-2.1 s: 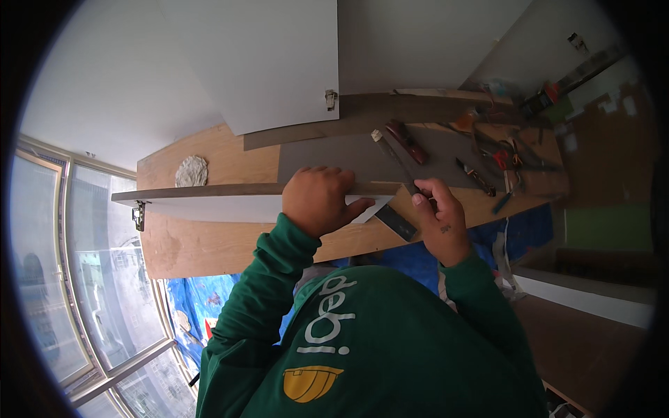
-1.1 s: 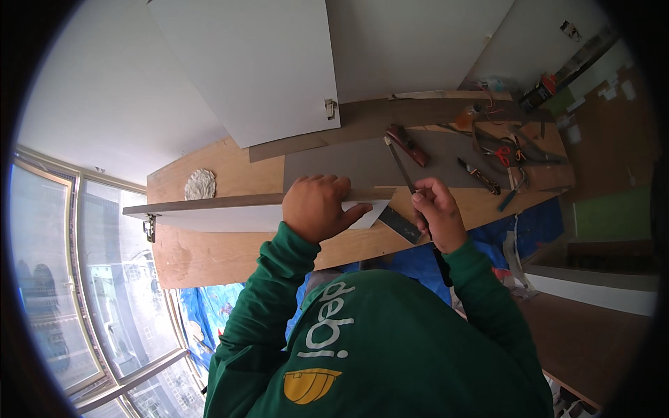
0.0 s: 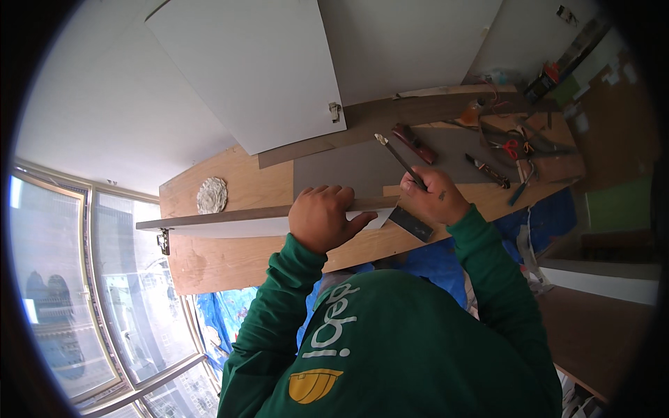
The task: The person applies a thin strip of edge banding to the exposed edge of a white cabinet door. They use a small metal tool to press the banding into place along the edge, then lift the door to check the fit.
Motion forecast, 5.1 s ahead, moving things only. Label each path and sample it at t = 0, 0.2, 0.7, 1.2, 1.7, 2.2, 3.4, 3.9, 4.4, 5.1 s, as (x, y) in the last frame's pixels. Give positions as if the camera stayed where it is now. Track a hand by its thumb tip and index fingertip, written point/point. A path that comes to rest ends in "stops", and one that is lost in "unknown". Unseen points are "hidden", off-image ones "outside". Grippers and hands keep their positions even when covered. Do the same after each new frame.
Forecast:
white cabinet door with brown edge and hinges: (268, 222) (268, 221) (269, 220) (268, 221) (267, 221) (276, 220) (287, 209) (285, 211) (281, 216) (267, 218)
flat metal file with black handle and taped tip: (411, 172) (416, 180) (410, 198) (397, 194) (403, 188) (422, 190) (421, 209) (417, 208) (423, 204) (416, 200)
left hand: (372, 216)/(341, 211) (371, 216)/(341, 211) (369, 218)/(339, 212) (368, 219)/(337, 213) (366, 218)/(336, 213) (389, 215)/(382, 198) (374, 251)/(386, 226) (378, 250)/(388, 230) (385, 236)/(386, 216) (364, 211)/(337, 204)
right hand: (404, 187)/(407, 189) (414, 194)/(417, 192) (430, 210)/(420, 201) (421, 207)/(416, 199) (422, 205)/(419, 195) (436, 205)/(430, 194) (428, 223)/(423, 213) (424, 222)/(420, 212) (431, 219)/(422, 214) (418, 216)/(418, 208)

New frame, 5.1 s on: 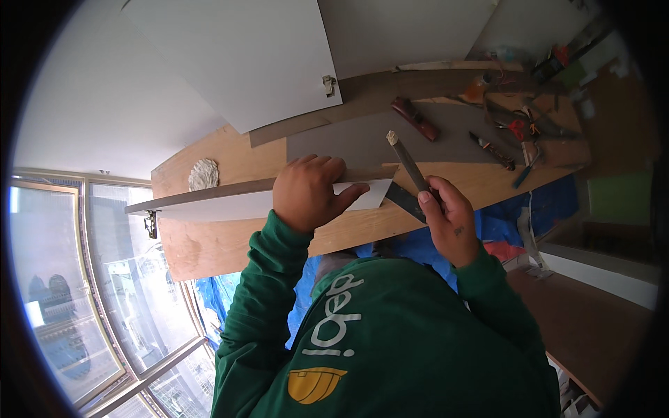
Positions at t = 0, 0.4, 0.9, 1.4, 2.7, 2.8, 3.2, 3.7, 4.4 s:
white cabinet door with brown edge and hinges: (257, 199) (259, 198) (259, 198) (258, 198) (260, 200) (260, 200) (265, 197) (267, 198) (277, 199)
flat metal file with black handle and taped tip: (417, 178) (403, 152) (427, 169) (422, 168) (419, 178) (422, 182) (434, 164) (444, 177) (445, 179)
left hand: (361, 188)/(332, 181) (365, 187)/(334, 180) (367, 183)/(338, 174) (368, 183)/(339, 175) (366, 185)/(339, 175) (365, 185)/(337, 177) (379, 193)/(351, 178) (395, 165)/(373, 175) (385, 179)/(390, 168)
right hand: (419, 195)/(419, 186) (408, 166)/(410, 148) (431, 181)/(430, 167) (426, 183)/(424, 165) (426, 193)/(428, 177) (428, 198)/(429, 181) (425, 186)/(426, 167) (433, 191)/(435, 175) (437, 194)/(437, 182)

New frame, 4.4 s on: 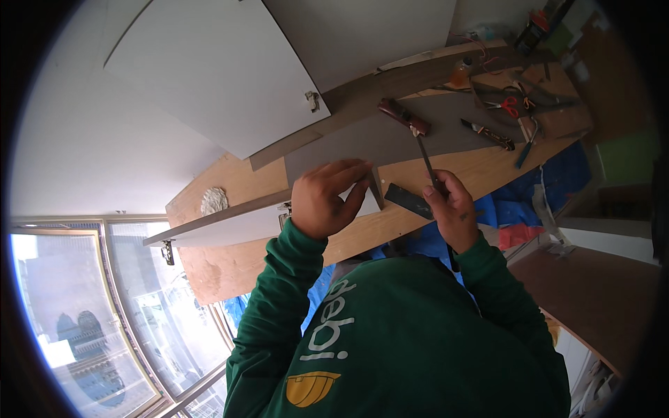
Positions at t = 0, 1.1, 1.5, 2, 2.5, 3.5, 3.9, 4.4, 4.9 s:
white cabinet door with brown edge and hinges: (266, 215) (262, 219) (259, 221) (258, 219) (258, 219) (258, 219) (257, 220) (251, 224) (252, 224)
flat metal file with black handle and taped tip: (431, 171) (421, 174) (410, 177) (409, 176) (410, 178) (412, 179) (416, 175) (378, 183) (414, 168)
left hand: (364, 181)/(367, 170) (353, 172)/(348, 171) (347, 172)/(350, 161) (365, 193)/(366, 185) (365, 194)/(367, 187) (368, 185)/(368, 178) (357, 170)/(362, 167) (327, 157)/(341, 145) (329, 151)/(342, 137)
right hand: (424, 188)/(424, 175) (417, 192)/(418, 181) (410, 197)/(409, 186) (409, 197)/(408, 186) (409, 198)/(410, 188) (412, 199)/(411, 188) (411, 197)/(412, 185) (391, 191)/(376, 174) (396, 190)/(398, 182)

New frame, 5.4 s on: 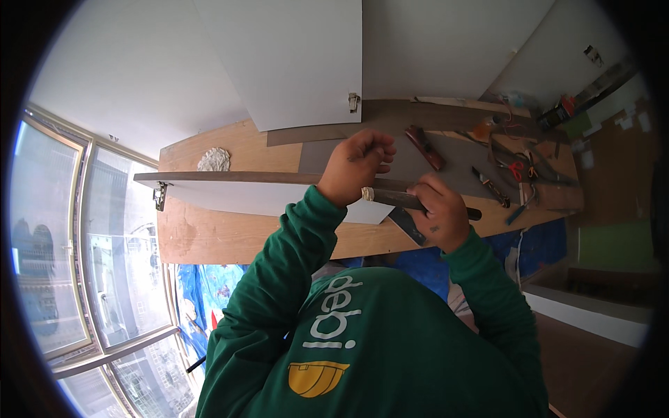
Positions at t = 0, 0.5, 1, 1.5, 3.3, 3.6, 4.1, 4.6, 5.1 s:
flat metal file with black handle and taped tip: (403, 201) (423, 180) (451, 181) (444, 190) (405, 176) (402, 176) (402, 173) (413, 165) (425, 165)
left hand: (378, 150)/(389, 143) (380, 150)/(389, 142) (407, 196)/(404, 179) (406, 187)/(400, 184) (382, 190)/(366, 186) (382, 187)/(363, 186) (384, 188)/(367, 186) (383, 188)/(367, 184) (410, 192)/(369, 190)
right hand: (414, 207)/(412, 193) (418, 188)/(425, 182) (441, 198)/(441, 197) (441, 204)/(435, 197) (421, 203)/(408, 171) (418, 206)/(406, 173) (418, 200)/(407, 168) (423, 197)/(416, 164) (432, 198)/(431, 165)

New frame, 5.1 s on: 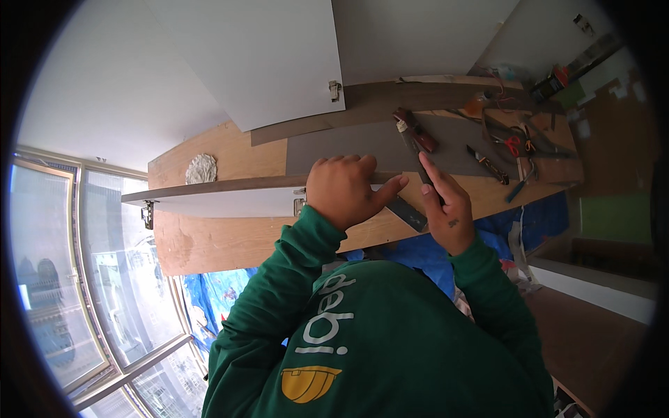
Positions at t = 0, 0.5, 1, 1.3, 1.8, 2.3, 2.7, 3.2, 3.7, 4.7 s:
flat metal file with black handle and taped tip: (416, 152) (405, 170) (393, 166) (394, 162) (391, 162) (390, 160) (387, 162) (388, 159) (392, 158) (434, 170)
left hand: (402, 182)/(358, 185) (377, 161)/(358, 175) (374, 164)/(357, 176) unknown
right hand: (426, 187)/(422, 152) (419, 200)/(411, 168) (413, 196)/(399, 164) (412, 194)/(399, 162) (407, 194)/(397, 160) (407, 191)/(397, 159) (405, 192)/(396, 159) (405, 193)/(396, 157) (408, 191)/(398, 156) (435, 194)/(438, 165)

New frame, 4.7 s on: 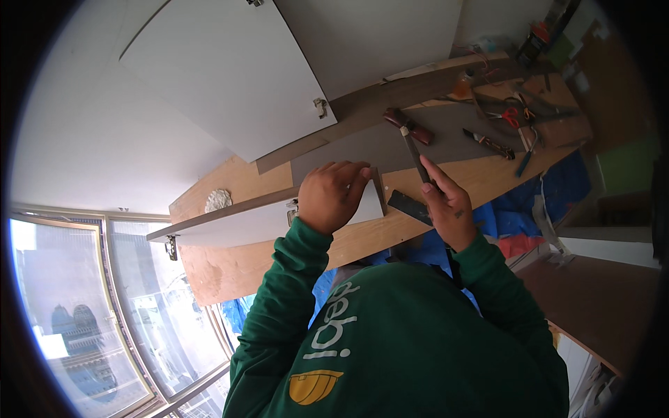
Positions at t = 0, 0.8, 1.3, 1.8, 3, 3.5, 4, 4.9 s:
flat metal file with black handle and taped tip: (418, 162) (410, 170) (410, 171) (401, 155) (393, 138) (372, 158) (367, 162) (404, 123)
right hand: (423, 185)/(421, 156) (418, 193)/(414, 167) (419, 195)/(413, 169) (394, 186)/(388, 173) (395, 176)/(393, 173) (391, 186)/(390, 181) (391, 187)/(392, 183) (414, 157)/(415, 152)

